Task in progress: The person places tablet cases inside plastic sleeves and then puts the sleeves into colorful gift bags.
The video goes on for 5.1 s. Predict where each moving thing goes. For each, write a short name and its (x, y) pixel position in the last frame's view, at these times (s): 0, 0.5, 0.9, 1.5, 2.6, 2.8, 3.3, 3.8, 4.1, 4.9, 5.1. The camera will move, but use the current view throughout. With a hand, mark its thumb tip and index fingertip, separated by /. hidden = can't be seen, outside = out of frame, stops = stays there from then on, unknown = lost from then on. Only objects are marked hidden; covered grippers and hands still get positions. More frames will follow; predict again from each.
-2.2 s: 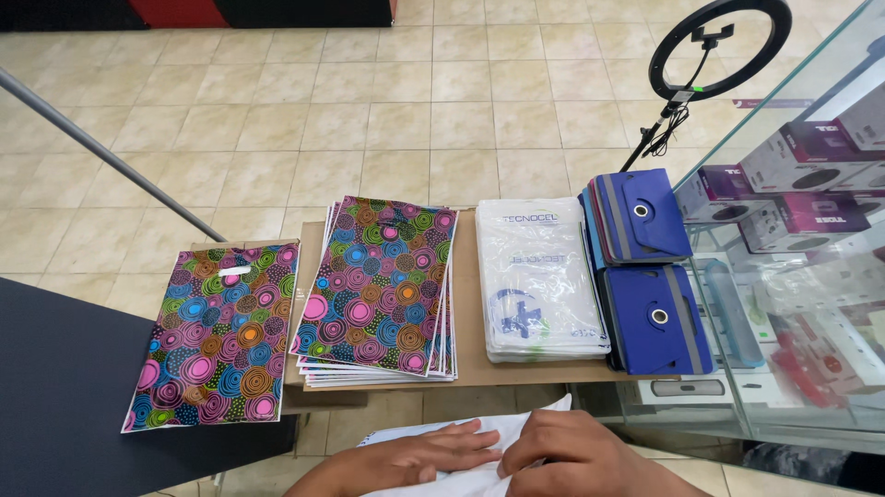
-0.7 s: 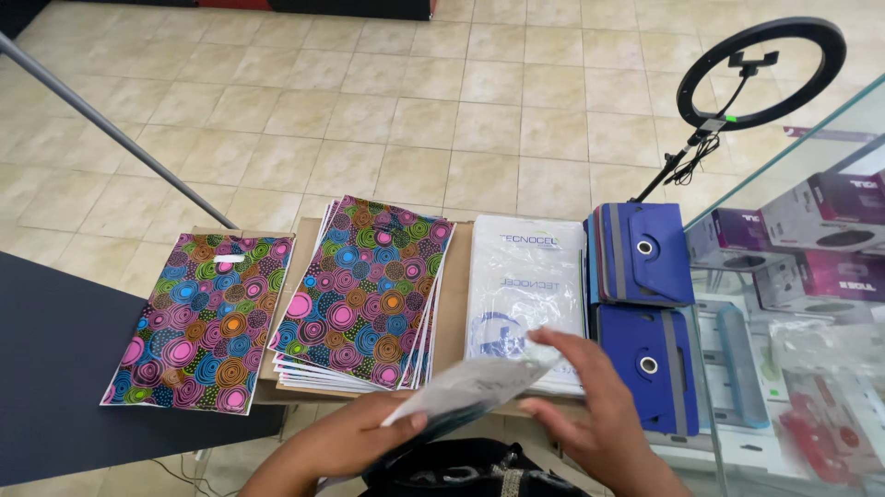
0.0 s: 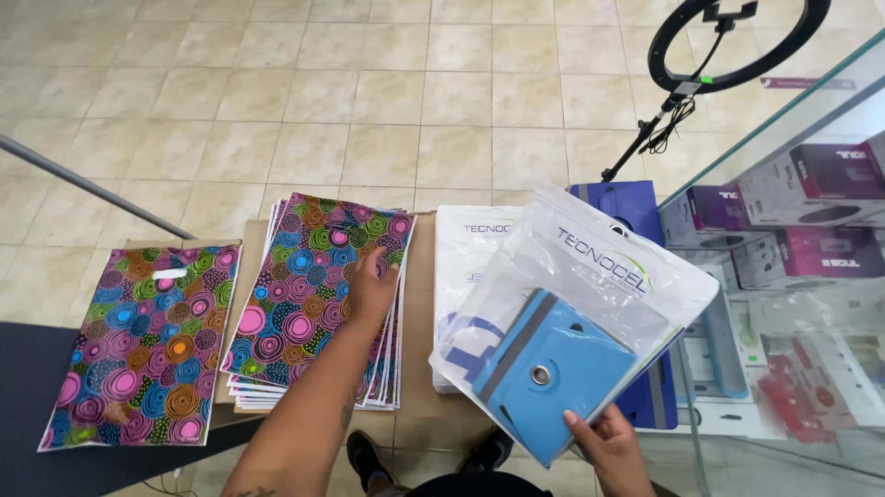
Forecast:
white Tecnocel plastic sleeve: (578, 318) (595, 372) (607, 399) (701, 430) (670, 384) (676, 379) (659, 384) (644, 337) (596, 314) (416, 337) hidden
light blue tablet case: (556, 376) (574, 407) (562, 432) (621, 446) (593, 387) (591, 393) (575, 388) (584, 389) (545, 376) (417, 383) hidden
colorful circle-patterned gift bag: (318, 290) (372, 282) (433, 333) (426, 335) (426, 352) (423, 354) (446, 388) (452, 441) (469, 459) (397, 443) (377, 432)
left hand: (391, 264)/(387, 252) (393, 303)/(408, 285) (457, 409)/(478, 381) (512, 383)/(493, 363) (506, 367)/(491, 375) (505, 371)/(486, 378) (514, 389)/(497, 393) (435, 355)/(420, 261) (434, 368)/(442, 362) (292, 395)/(304, 376) (263, 396)/(265, 378)
right hand: (568, 409)/(572, 391) (579, 449)/(587, 438) (550, 464)/(559, 443) outside (563, 436)/(585, 486) (564, 446)/(574, 439) (545, 442)/(572, 421) (597, 449)/(614, 423) (567, 448)/(573, 402) (554, 395)/(557, 378) (536, 389)/(539, 371)

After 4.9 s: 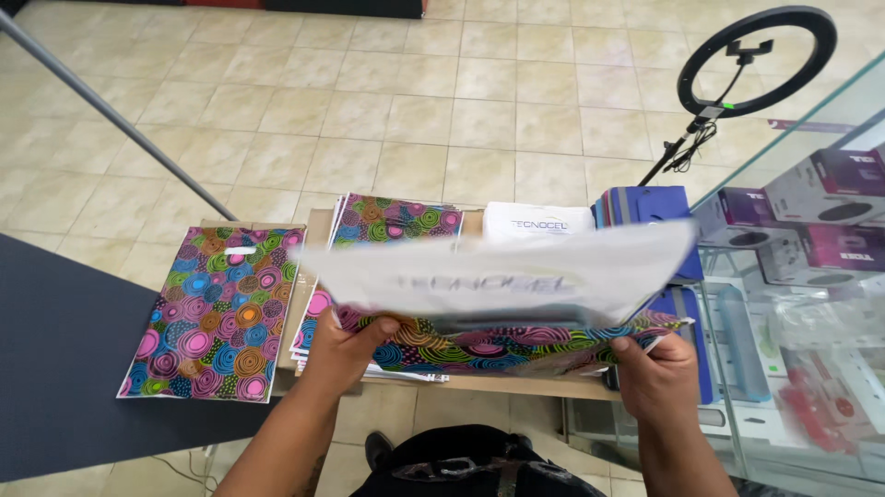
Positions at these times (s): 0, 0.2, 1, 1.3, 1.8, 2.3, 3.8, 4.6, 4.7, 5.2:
colorful circle-patterned gift bag: (498, 351) (482, 344) (388, 325) (294, 287) (267, 270) (197, 312) (207, 303) stops
white Tecnocel plastic sleeve: (536, 225) (536, 225) (536, 225) (536, 225) (536, 225) (536, 225) (500, 330) (462, 306) (459, 321) (444, 349)
left hand: (395, 321)/(401, 310) (364, 326)/(366, 310) (136, 366)/(149, 364) (263, 406)/(274, 401) (214, 396)/(221, 385) (186, 385)/(186, 389) (432, 263)/(458, 270) (428, 370)/(455, 352) (397, 391)/(420, 366) (395, 412)/(392, 374)
right hand: (615, 339)/(617, 327) (598, 335)/(601, 321) (419, 285)/(415, 279) (300, 314)/(296, 300) (365, 235)/(363, 226) (393, 358)/(395, 349) (559, 398)/(546, 397) (543, 310)/(513, 318) (510, 324)/(493, 313) (432, 355)/(431, 367)

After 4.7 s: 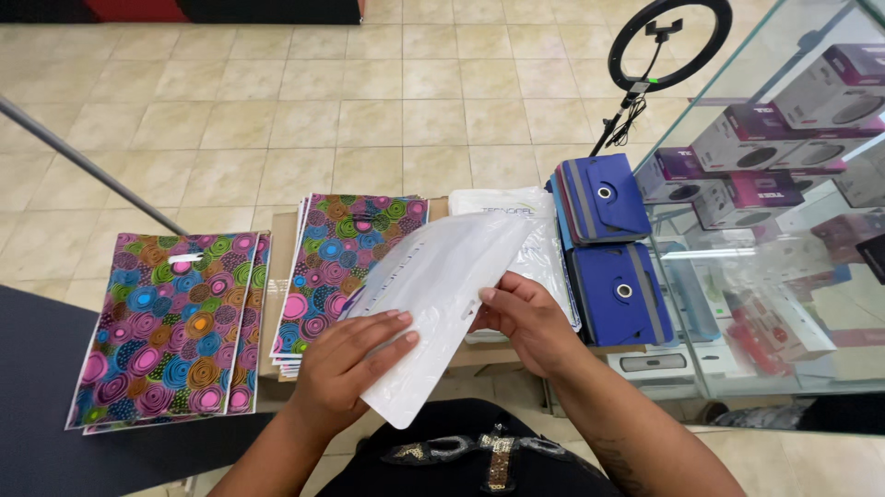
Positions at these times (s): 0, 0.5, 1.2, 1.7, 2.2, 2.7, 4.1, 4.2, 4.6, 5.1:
white Tecnocel plastic sleeve: (436, 304) (349, 377) (392, 341) (461, 346) (445, 356) (424, 351) (469, 293) (462, 289) (445, 285) (432, 288)
dark blue tablet case: (621, 293) (621, 293) (621, 293) (621, 293) (621, 293) (618, 298) (445, 345) (439, 338) stops
left hand: (389, 361)/(408, 335) (389, 386)/(380, 353) (391, 348)/(397, 326) (459, 437)/(469, 375) (335, 409)/(370, 388) (356, 415)/(356, 397) (384, 352)/(413, 330) (378, 345)/(406, 325) (370, 340)/(393, 326) (370, 352)/(391, 331)
right hand: (485, 292)/(468, 286) (416, 329)/(416, 343) (449, 341)/(463, 294) (463, 404)/(436, 355) (505, 384)/(498, 356) (648, 330)/(643, 339) (527, 373)/(523, 336) (535, 350)/(524, 338) (519, 337)/(516, 299) (502, 331)/(499, 316)

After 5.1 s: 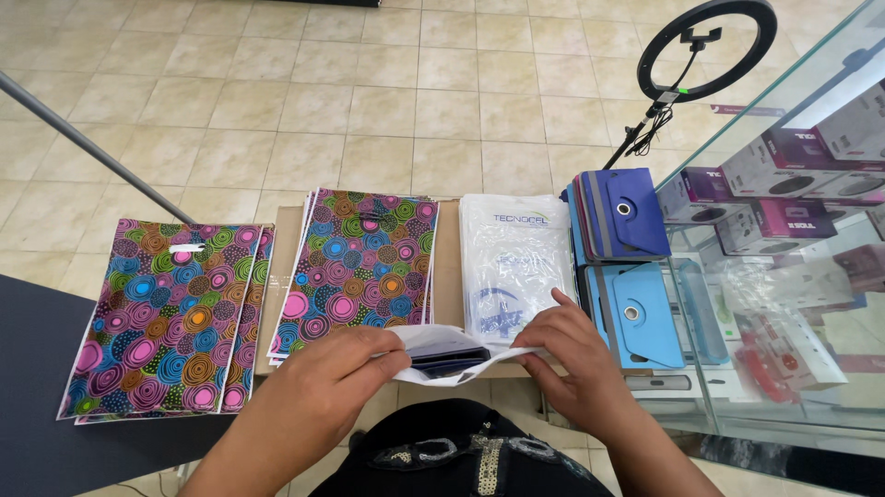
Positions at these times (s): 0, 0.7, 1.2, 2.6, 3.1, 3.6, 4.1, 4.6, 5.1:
white Tecnocel plastic sleeve: (460, 353) (451, 360) (448, 359) (485, 370) (521, 379) (557, 400) (564, 414) (533, 407) (516, 402)
dark blue tablet case: (449, 362) (433, 365) (439, 366) (464, 375) (507, 381) hidden hidden hidden hidden
left hand: (377, 375)/(401, 356) (353, 379)/(381, 367) (361, 387)/(389, 373) (411, 395)/(439, 377) (456, 386)/(485, 383) (497, 395)/(531, 397) (502, 412)/(546, 409) (485, 392)/(488, 384) (485, 386)/(484, 384)
right hand: (516, 358)/(514, 343) (529, 360)/(532, 351) (520, 355)/(518, 341) (533, 363)/(532, 359) (562, 384)/(567, 378) (583, 406)/(583, 398) (562, 419)/(573, 393) (569, 414)/(566, 413) (541, 409)/(541, 411)

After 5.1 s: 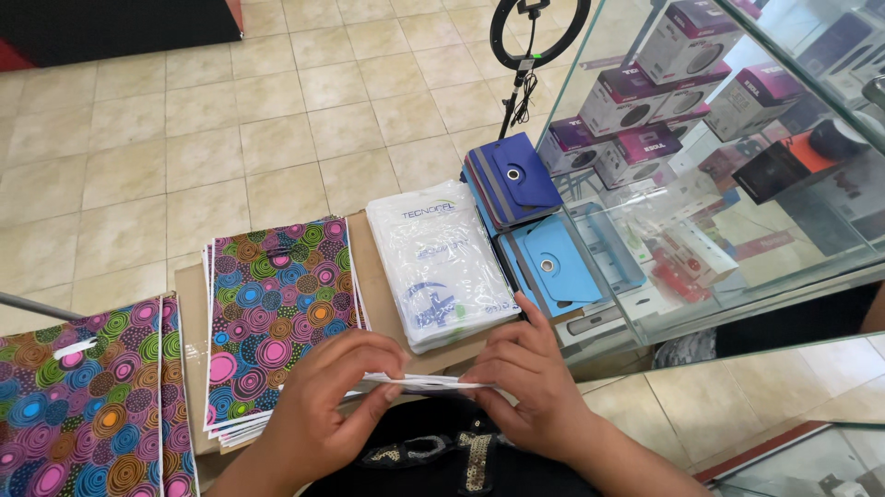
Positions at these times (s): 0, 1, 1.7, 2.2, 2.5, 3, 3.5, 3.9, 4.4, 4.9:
white Tecnocel plastic sleeve: (436, 384) (450, 388) (459, 368) (546, 273) (562, 253) (561, 264) (560, 275) (562, 280) (576, 268) (547, 264)
dark blue tablet case: hidden hidden hidden (507, 316) (523, 297) (520, 304) (519, 311) (519, 316) (534, 313) (508, 292)
colorful circle-patterned gift bag: (282, 315) (282, 315) (282, 315) (281, 310) (274, 320) (276, 320) (345, 300) (366, 308) (361, 314) (351, 316)
left hand: (397, 379)/(399, 378) (447, 391)/(438, 398) (378, 367)/(376, 367) (341, 277)/(327, 266) (335, 315)/(331, 318) (348, 320)/(336, 312) (389, 329)/(373, 328) (402, 367)/(413, 340) (425, 298)/(424, 298) (398, 304)/(396, 308)
right hand: (463, 381)/(464, 383) (451, 387)/(456, 389) (526, 403)/(525, 357) (545, 330)/(546, 333) (565, 307)/(563, 294) (562, 319)/(560, 307) (561, 327)/(558, 317) (558, 329)/(556, 331) (573, 331)/(578, 341) (557, 291)/(552, 287)

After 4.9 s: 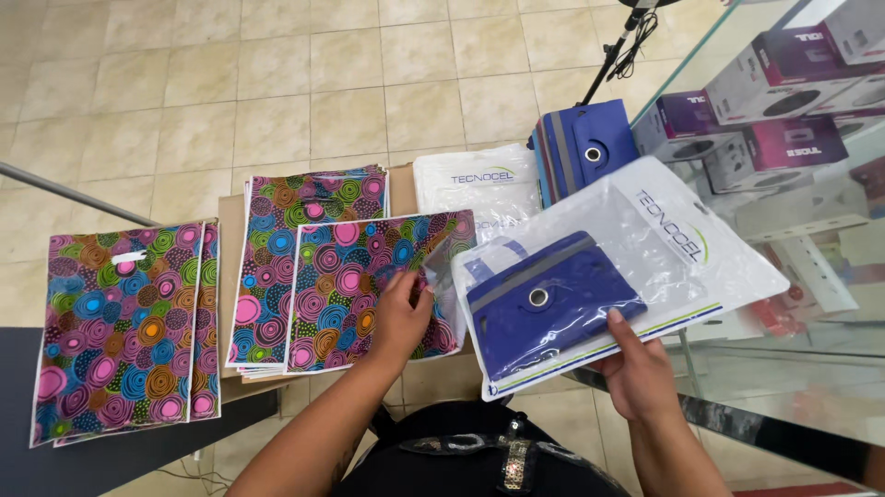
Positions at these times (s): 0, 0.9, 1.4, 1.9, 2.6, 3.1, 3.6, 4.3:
white Tecnocel plastic sleeve: (608, 279) (526, 259) (507, 204) (303, 207) hidden hidden hidden hidden
dark blue tablet case: (553, 301) (478, 298) (474, 286) (343, 269) hidden hidden hidden hidden
colorful circle-patterned gift bag: (376, 290) (372, 322) (340, 354) (366, 343) (349, 356) (388, 409) (390, 208) (247, 297)
left hand: (428, 286)/(426, 288) (424, 335)/(420, 302) (306, 347)/(256, 249) (252, 323)/(248, 306) (202, 376)/(209, 367) outside/(129, 485) (118, 417)/(129, 404) (212, 401)/(207, 395)
right hand: (612, 315)/(608, 307) (503, 333)/(507, 310) (533, 292)/(534, 251) (454, 331)/(452, 277) (474, 308)/(478, 299) (432, 327)/(432, 273) (430, 277)/(432, 248) (308, 344)/(328, 294)

